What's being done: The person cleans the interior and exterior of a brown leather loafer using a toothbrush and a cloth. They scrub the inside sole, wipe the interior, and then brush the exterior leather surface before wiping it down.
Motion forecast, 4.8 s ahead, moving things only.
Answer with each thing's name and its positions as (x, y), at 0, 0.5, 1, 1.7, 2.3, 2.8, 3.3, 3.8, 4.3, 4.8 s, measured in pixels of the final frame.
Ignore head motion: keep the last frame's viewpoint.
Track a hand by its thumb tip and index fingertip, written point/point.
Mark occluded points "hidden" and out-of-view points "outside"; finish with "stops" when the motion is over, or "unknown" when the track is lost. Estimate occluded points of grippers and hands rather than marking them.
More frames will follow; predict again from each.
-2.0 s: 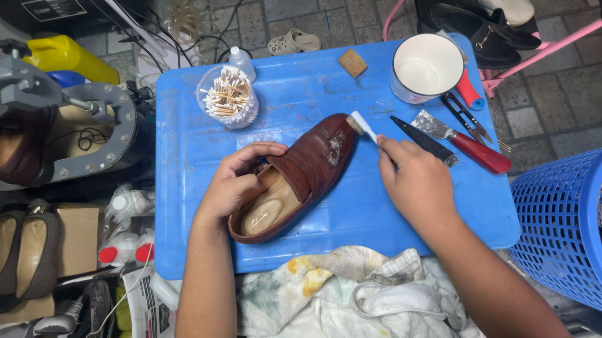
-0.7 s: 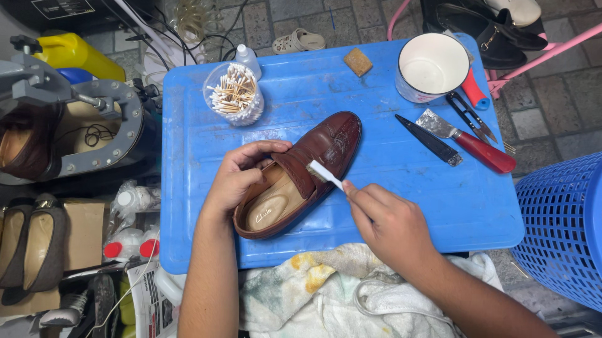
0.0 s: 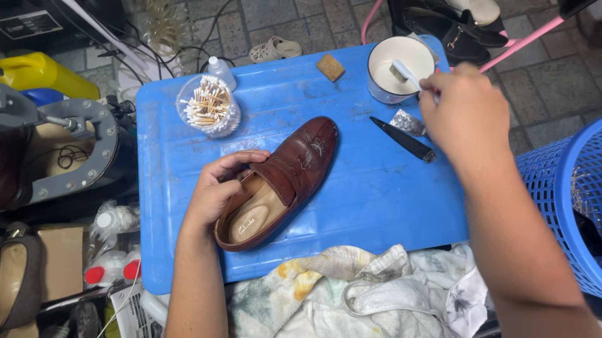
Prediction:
white toothbrush: (420, 88) (397, 96) (330, 175) (337, 190) (308, 196) (313, 197) (304, 213) (301, 211) (299, 216) (297, 223)
left hand: (238, 193)/(260, 160) (242, 191)/(258, 163) (240, 190)/(257, 164) (240, 191)/(256, 164) (261, 188)/(252, 170) (264, 188)/(253, 174) (262, 190)/(251, 180) (254, 186)/(248, 175) (261, 186)/(256, 176) (261, 187)/(246, 181)
right hand: (423, 94)/(424, 85) (408, 108)/(408, 99) (335, 185)/(332, 173) (340, 206)/(338, 198) (317, 210)/(312, 197) (319, 210)/(315, 199) (313, 237)/(310, 217) (308, 233)/(310, 213) (306, 237)/(304, 219) (305, 240)/(300, 223)

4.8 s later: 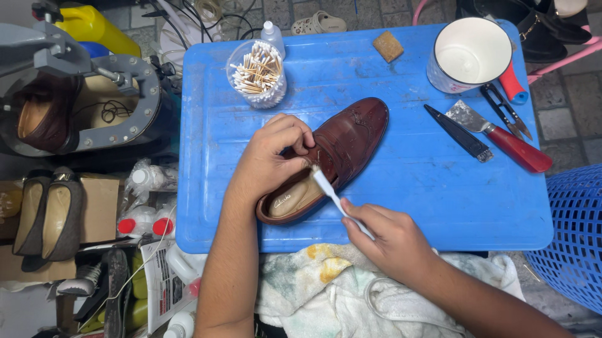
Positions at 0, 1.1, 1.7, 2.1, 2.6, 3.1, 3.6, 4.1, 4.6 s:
white toothbrush: (339, 203) (347, 191) (352, 202) (355, 186) (355, 201) (352, 192) (370, 186) (455, 118) (480, 71)
left hand: (306, 162)/(293, 153) (320, 172)/(304, 159) (317, 171)/(302, 160) (313, 172)/(300, 162) (314, 173)/(301, 162) (311, 170)/(300, 161) (313, 167)/(301, 153) (313, 170)/(306, 153) (270, 192)/(283, 144)
right hand: (345, 221)/(342, 203) (349, 216)/(351, 200) (356, 221)/(354, 203) (360, 200)/(357, 182) (358, 223)/(356, 199) (355, 215)/(354, 192) (376, 197)/(370, 177) (457, 133)/(462, 114) (488, 73)/(487, 64)

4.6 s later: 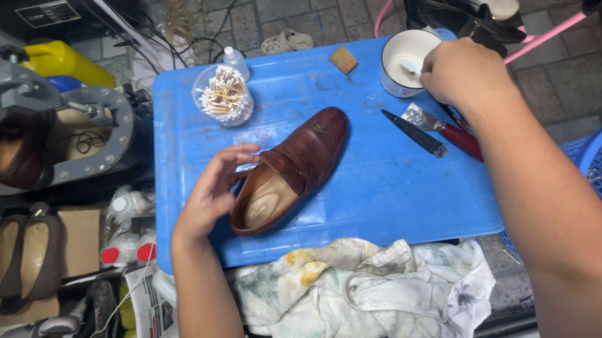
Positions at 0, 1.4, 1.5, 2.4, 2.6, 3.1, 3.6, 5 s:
brown leather loafer: (291, 172) (284, 163) (284, 163) (298, 165) (298, 164) (300, 162) (300, 161) (313, 138)
white toothbrush: (424, 75) (370, 127) (367, 130) (359, 171) (375, 141) (350, 175) (345, 168) (374, 137)
left hand: (237, 204)/(248, 158) (267, 218)/(221, 169) (267, 217)/(221, 168) (279, 220)/(235, 170) (278, 219)/(233, 169) (279, 217)/(234, 167) (280, 218)/(235, 168) (306, 196)/(252, 159)
right hand: (430, 76)/(430, 68) (372, 141)/(372, 127) (370, 141)/(371, 129) (362, 185)/(361, 171) (375, 157)/(377, 143) (353, 186)/(352, 170) (351, 180)/(350, 167) (378, 152)/(375, 132)

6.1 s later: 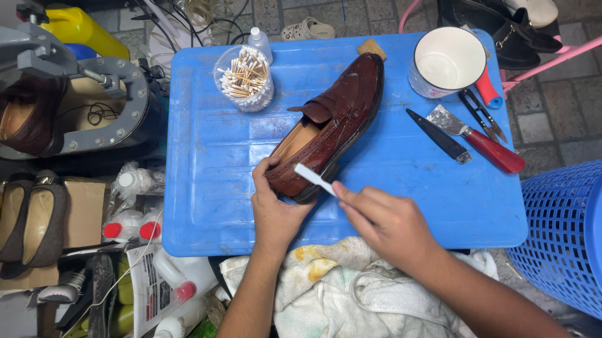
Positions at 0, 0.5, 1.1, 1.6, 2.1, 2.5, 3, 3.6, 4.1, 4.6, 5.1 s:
white toothbrush: (334, 191) (374, 142) (367, 151) (395, 130) (451, 66) (364, 162) (317, 198) (307, 195) (308, 205) (350, 195) (355, 198)
left hand: (321, 191)/(276, 157) (317, 191)/(273, 157) (317, 189)/(273, 157) (316, 190)/(271, 156) (314, 193)/(268, 160) (319, 192)/(268, 159) (322, 192)/(270, 158) (320, 192)/(263, 156) (320, 194)/(266, 159) (312, 190)/(302, 143) (316, 183)/(315, 141)
right hand: (348, 203)/(342, 183) (375, 160)/(375, 146) (370, 167)/(368, 148) (404, 142)/(402, 123) (461, 67)/(459, 59) (372, 170)/(370, 155) (327, 208)/(324, 196) (315, 209)/(309, 193) (318, 224)/(309, 204) (364, 219)/(355, 199) (371, 217)/(360, 195)

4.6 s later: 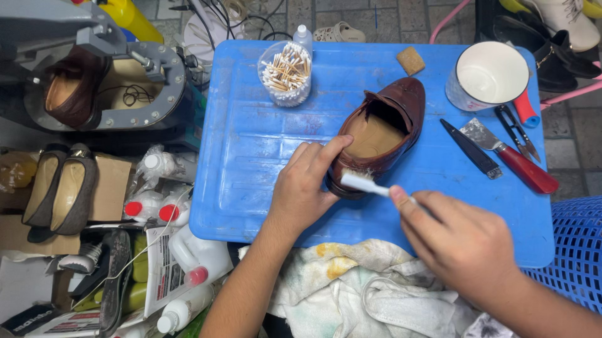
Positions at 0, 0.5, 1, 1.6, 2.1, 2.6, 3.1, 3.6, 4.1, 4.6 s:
brown leather loafer: (378, 135) (383, 132) (385, 134) (383, 126) (378, 125) (364, 130) (363, 129) (363, 135) (358, 132) (369, 123)
white toothbrush: (388, 192) (393, 195) (422, 182) (401, 181) (391, 184) (380, 175) (391, 162) (491, 89) (392, 157) (368, 181)
left hand: (346, 185)/(347, 136) (352, 178)/(360, 136) (357, 179)/(359, 137) (364, 175)/(347, 121) (365, 175)/(336, 120) (348, 188)/(309, 140) (340, 188)/(304, 142) (346, 190)/(303, 147) (337, 189)/(299, 146) (354, 179)/(312, 133)
right hand: (400, 217)/(394, 196) (407, 216)/(400, 193) (428, 199)/(427, 186) (407, 201)/(403, 184) (402, 196)/(402, 184) (382, 185)/(383, 179) (394, 167)/(398, 169) (505, 93)/(500, 82) (396, 168)/(396, 157) (373, 197)/(374, 185)

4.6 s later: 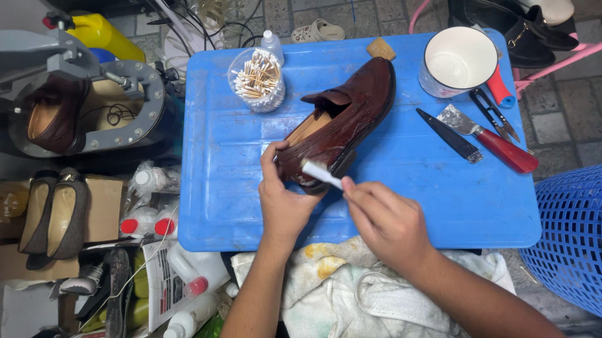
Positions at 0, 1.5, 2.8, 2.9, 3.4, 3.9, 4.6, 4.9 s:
brown leather loafer: (339, 126) (349, 127) (326, 134) (320, 132) (327, 135) stops
white toothbrush: (341, 184) (353, 200) (464, 73) (476, 52) (347, 165) (355, 161) (327, 176) (321, 191)
left hand: (331, 182)/(284, 141) (333, 182)/(306, 140) (323, 192)/(273, 160) (322, 193)/(272, 160) (321, 194)/(274, 160) (317, 196)/(275, 159) (321, 193)/(274, 156) (315, 195)/(269, 153)
right hand: (349, 198)/(348, 187) (369, 221)/(357, 200) (474, 72)/(471, 65) (481, 66)/(483, 53) (353, 173)/(352, 169) (360, 174)/(356, 159) (334, 193)/(329, 174) (332, 209)/(324, 190)

